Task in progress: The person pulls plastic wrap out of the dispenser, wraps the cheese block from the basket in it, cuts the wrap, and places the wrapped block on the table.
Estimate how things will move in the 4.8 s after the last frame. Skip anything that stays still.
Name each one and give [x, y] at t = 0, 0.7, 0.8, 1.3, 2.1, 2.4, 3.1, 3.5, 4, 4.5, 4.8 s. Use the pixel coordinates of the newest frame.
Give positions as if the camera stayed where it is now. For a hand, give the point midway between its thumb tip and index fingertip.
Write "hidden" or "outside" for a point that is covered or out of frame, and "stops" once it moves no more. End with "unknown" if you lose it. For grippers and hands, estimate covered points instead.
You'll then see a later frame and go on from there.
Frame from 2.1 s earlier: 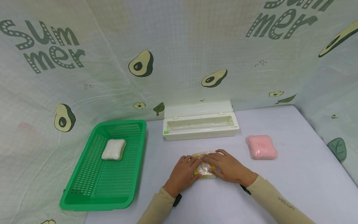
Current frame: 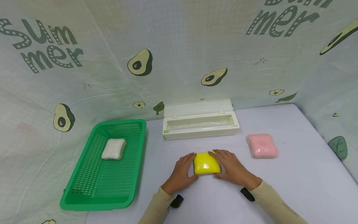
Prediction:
yellow cheese block in plastic wrap: [206, 164] [221, 168] [226, 170] [243, 173] [263, 173] [269, 173] [278, 172] [276, 172] [282, 172] stops
left hand: [198, 166] [214, 173] [219, 174] [237, 177] [257, 178] [263, 178] [271, 176] [260, 171] [220, 148] [183, 131] [181, 127]
right hand: [213, 166] [230, 171] [235, 172] [254, 176] [274, 178] [281, 178] [290, 176] [283, 168] [243, 149] [221, 133] [216, 127]

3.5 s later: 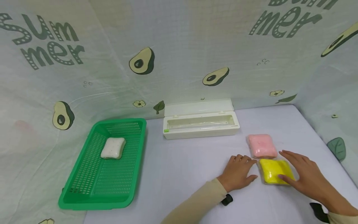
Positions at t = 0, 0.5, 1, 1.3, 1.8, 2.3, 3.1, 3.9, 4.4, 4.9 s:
yellow cheese block in plastic wrap: [276, 172] [284, 172] stops
left hand: [260, 171] [220, 148] [184, 131] [181, 127] [184, 129] [183, 127] [185, 126] [195, 127] [202, 126] [201, 126]
right hand: [283, 168] [244, 149] [222, 133] [217, 127] [216, 127] [218, 125] [224, 123] [222, 123] stops

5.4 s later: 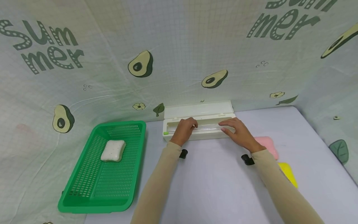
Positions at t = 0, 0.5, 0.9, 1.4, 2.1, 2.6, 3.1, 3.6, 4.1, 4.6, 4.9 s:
left hand: [197, 128] [196, 127] [195, 129] [191, 126] [183, 127] [181, 127] [180, 127] [177, 128] [175, 127] stops
right hand: [223, 128] [223, 128] [224, 129] [224, 130] [224, 129] [226, 128] [226, 128] [226, 129] [230, 126] [232, 125] [233, 122]

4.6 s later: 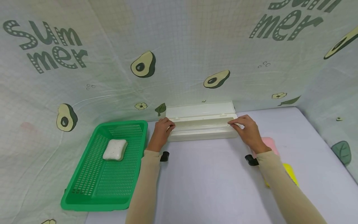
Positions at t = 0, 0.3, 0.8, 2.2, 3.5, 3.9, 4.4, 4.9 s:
left hand: [175, 128] [174, 127] [174, 128] [172, 129] [169, 125] [167, 123] [166, 121] [164, 117]
right hand: [233, 125] [235, 122] [236, 123] [240, 125] [247, 120] [248, 119] [249, 117] [251, 112]

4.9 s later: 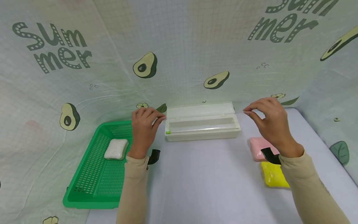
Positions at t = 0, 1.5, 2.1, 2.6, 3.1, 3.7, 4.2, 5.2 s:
sheet of clear plastic wrap: [204, 122] [204, 115] [204, 113] [204, 112] [205, 110] [206, 113] [208, 137] [210, 171]
left hand: [165, 116] [159, 104] [157, 100] [156, 97] [154, 93] [152, 102] [154, 150] [178, 215]
right hand: [249, 111] [257, 97] [260, 92] [262, 88] [266, 84] [273, 89] [284, 147] [254, 217]

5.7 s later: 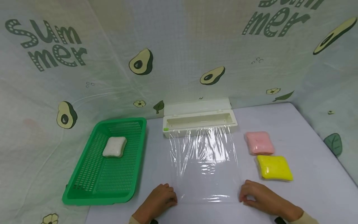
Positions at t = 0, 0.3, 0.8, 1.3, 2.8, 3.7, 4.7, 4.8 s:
white cheese block: [115, 147] [115, 147] [115, 147] [117, 147] [119, 142] [138, 139] [187, 168] [191, 171]
left hand: [177, 209] [176, 213] [162, 189] [124, 152] [117, 142] [135, 140] [188, 169] [192, 171]

